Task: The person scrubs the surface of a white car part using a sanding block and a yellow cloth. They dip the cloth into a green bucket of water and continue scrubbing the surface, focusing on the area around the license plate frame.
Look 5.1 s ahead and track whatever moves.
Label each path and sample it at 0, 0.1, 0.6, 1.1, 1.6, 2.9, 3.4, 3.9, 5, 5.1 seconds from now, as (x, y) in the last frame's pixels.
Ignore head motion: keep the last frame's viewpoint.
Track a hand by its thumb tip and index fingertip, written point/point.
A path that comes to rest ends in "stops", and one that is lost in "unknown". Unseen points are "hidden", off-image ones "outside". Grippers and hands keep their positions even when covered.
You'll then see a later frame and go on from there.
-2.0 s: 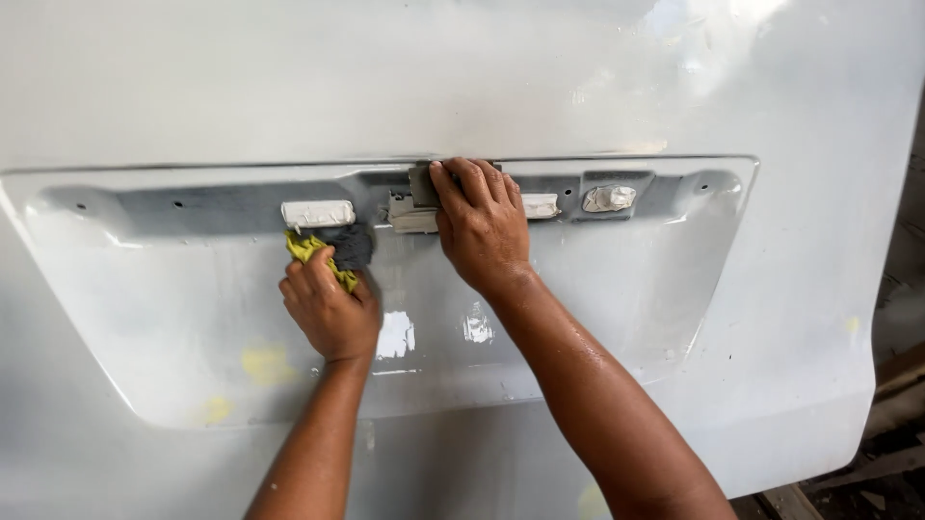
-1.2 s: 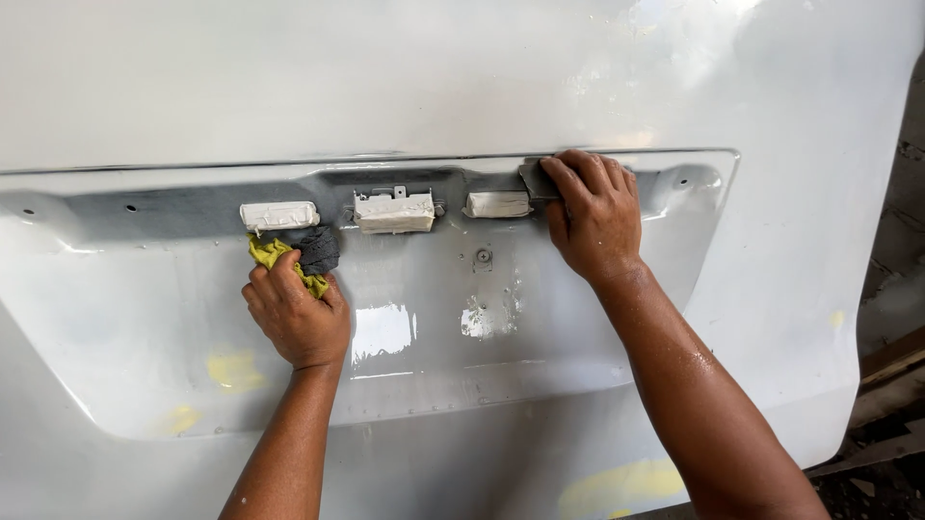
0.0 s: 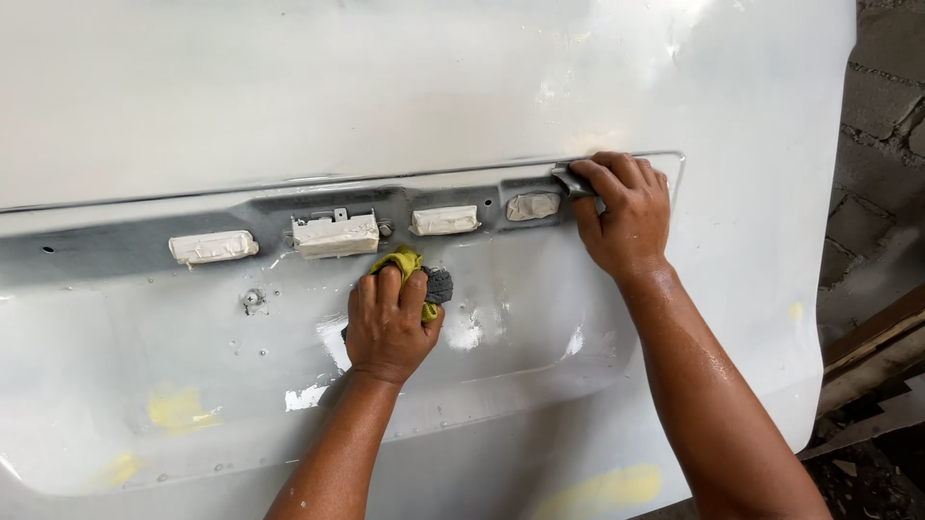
yellow and gray cloth bundle: (410, 282) (410, 278) (410, 281) (409, 277) (413, 278) (414, 279) (415, 286) (408, 290) (501, 293) (558, 276)
dark gray sanding block: (581, 179) (558, 178) (620, 176) (543, 194) (528, 175) (603, 172) (662, 178) (671, 198) (687, 171) (686, 187)
left hand: (435, 305)/(420, 275) (434, 306)/(419, 275) (434, 308)/(420, 276) (434, 302)/(419, 274) (437, 298)/(421, 276) (440, 296)/(421, 271) (439, 301)/(421, 280) (432, 303)/(414, 285) (517, 323)/(509, 292) (575, 307)/(569, 275)
right hand: (575, 191)/(572, 166) (562, 192)/(558, 164) (626, 187)/(619, 161) (556, 204)/(545, 174) (537, 192)/(528, 163) (608, 188)/(604, 157) (668, 194)/(662, 165) (671, 219)/(667, 195) (703, 179)/(680, 156) (704, 193)/(678, 169)

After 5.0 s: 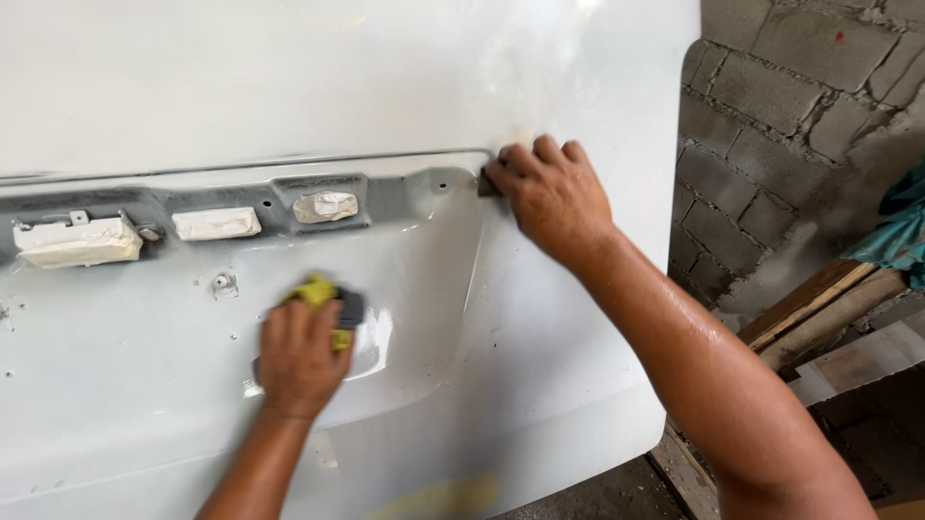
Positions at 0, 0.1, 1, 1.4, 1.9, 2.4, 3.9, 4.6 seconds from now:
yellow and gray cloth bundle: (325, 303) (384, 285) (444, 237) (440, 237) (436, 236) (437, 240) (438, 248) (438, 254)
dark gray sanding block: (500, 178) (501, 194) (506, 181) (506, 186) (499, 231) (520, 186) (495, 185) (499, 169)
left hand: (347, 334)/(332, 302) (405, 317)/(394, 283) (465, 255)/(449, 234) (461, 255)/(447, 233) (455, 254)/(441, 232) (457, 256)/(443, 233) (458, 263)/(442, 239) (454, 275)/(442, 251)
right hand: (514, 186)/(494, 162) (516, 200)/(494, 176) (520, 188)/(496, 163) (517, 196)/(492, 171) (511, 231)/(486, 205) (526, 197)/(497, 166) (509, 197)/(487, 168) (500, 185)/(491, 151)

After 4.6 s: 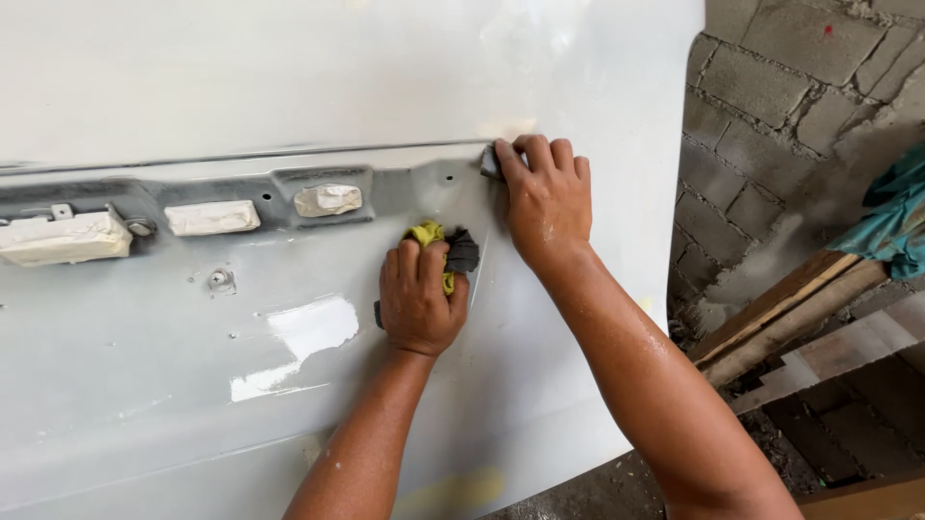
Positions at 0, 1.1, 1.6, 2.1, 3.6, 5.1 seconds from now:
yellow and gray cloth bundle: (439, 250) (370, 285) (375, 285) (375, 285) (371, 288) (369, 289)
dark gray sanding block: (500, 162) (406, 205) (398, 194) (396, 181) (389, 193) (394, 194)
left hand: (456, 272)/(443, 247) (388, 309)/(377, 286) (393, 312)/(381, 288) (392, 312)/(381, 286) stops
right hand: (501, 178)/(492, 143) (397, 221)/(407, 200) (398, 198)/(411, 177) (393, 188)/(399, 146) (378, 214)/(384, 152) (390, 222)/(391, 154)

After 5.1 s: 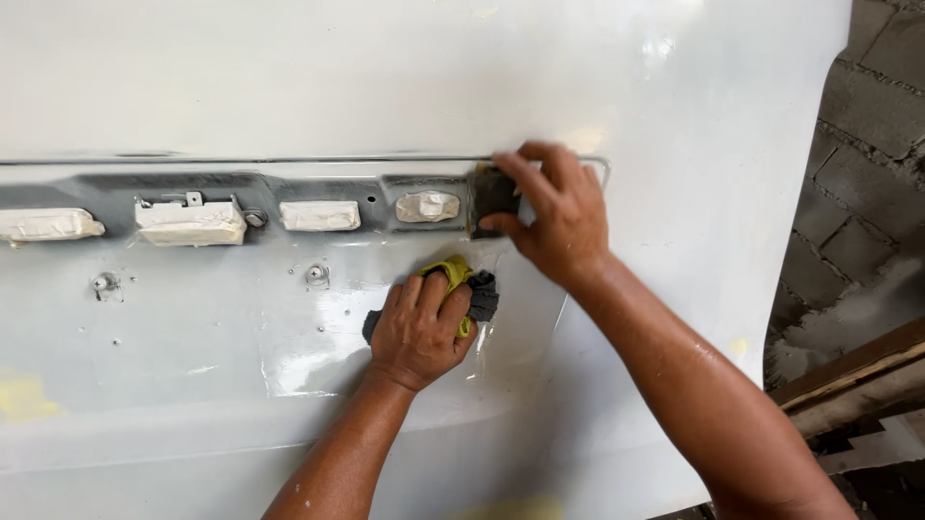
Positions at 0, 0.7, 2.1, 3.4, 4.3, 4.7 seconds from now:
dark gray sanding block: (496, 198) (513, 190) (573, 190) (527, 209) (539, 235) (512, 236)
right hand: (485, 226)/(500, 158) (501, 219)/(520, 159) (567, 197)/(617, 177) (536, 241)/(545, 191) (538, 260)/(527, 218) (506, 267)/(488, 238)

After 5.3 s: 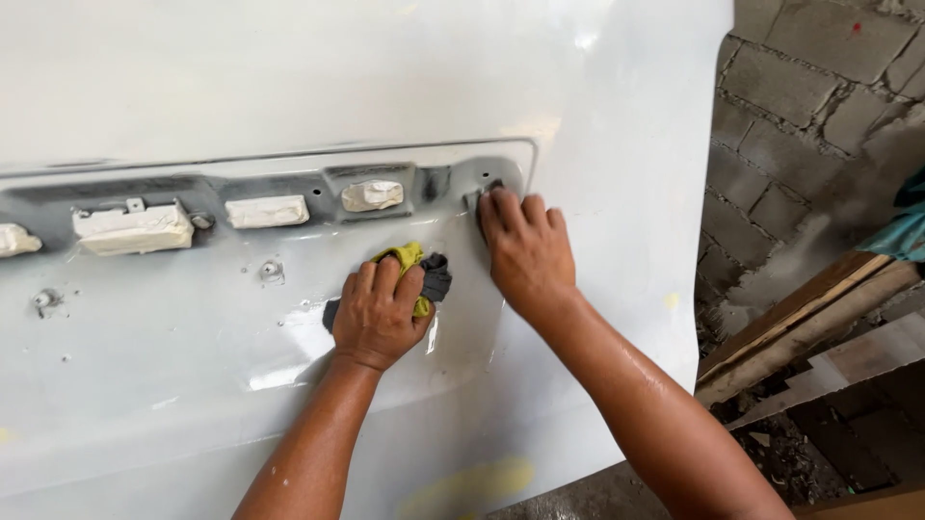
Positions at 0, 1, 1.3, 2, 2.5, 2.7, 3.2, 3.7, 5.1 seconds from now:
yellow and gray cloth bundle: (410, 274) (407, 278) (409, 278) (397, 271) (388, 270) (389, 270) (315, 308) (298, 307) (293, 313)
dark gray sanding block: (493, 207) (493, 205) (477, 295) (454, 293) (449, 287) (475, 229) (451, 223) (446, 227) (313, 253)
left hand: (424, 301)/(415, 273) (421, 304)/(412, 275) (423, 301)/(411, 277) (415, 290)/(397, 264) (410, 288)/(391, 264) (409, 285)/(389, 263) (336, 329)/(316, 304) (320, 325)/(300, 301) (318, 338)/(298, 310)
right hand: (510, 233)/(493, 186) (523, 233)/(469, 220) (512, 304)/(467, 292) (475, 299)/(448, 269) (455, 303)/(434, 282) (476, 253)/(470, 207) (461, 257)/(450, 211) (438, 259)/(435, 211) (334, 277)/(310, 232)

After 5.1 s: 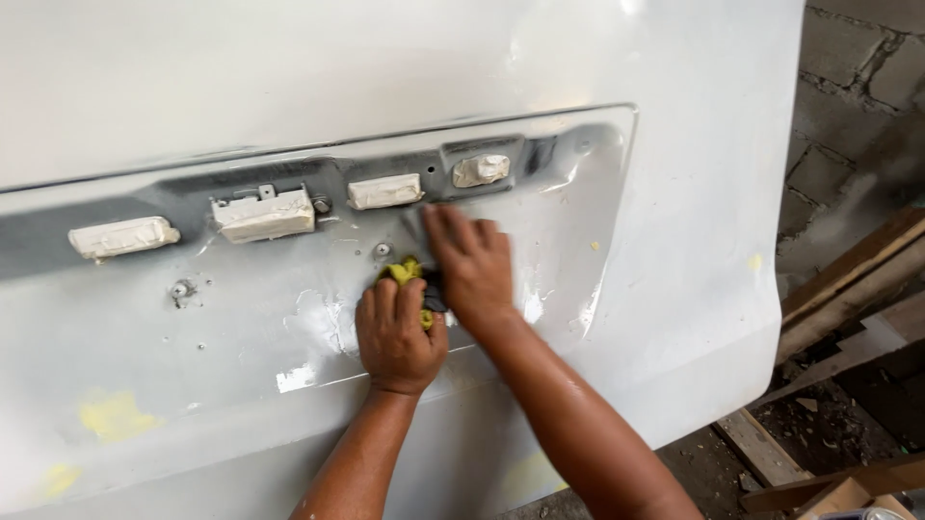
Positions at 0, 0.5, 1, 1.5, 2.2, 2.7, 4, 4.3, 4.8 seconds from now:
yellow and gray cloth bundle: (413, 286) (418, 286) (410, 281) (468, 269) (596, 191) (456, 300) (347, 319) stops
dark gray sanding block: (431, 227) (483, 225) (506, 221) (540, 250) (666, 178) (537, 233) (463, 220) (458, 217) (487, 214)
left hand: (436, 309)/(420, 283) (438, 304)/(424, 279) (433, 302)/(417, 276) (489, 291)/(480, 256) (605, 222)/(599, 213) (471, 328)/(459, 313) (352, 352)/(345, 300) stops
right hand: (446, 251)/(432, 205) (469, 244)/(470, 200) (512, 246)/(498, 207) (568, 263)/(536, 236) (668, 194)/(663, 151) (552, 267)/(534, 229) (472, 247)/(451, 206) (455, 235)/(465, 190) (476, 242)/(492, 192)

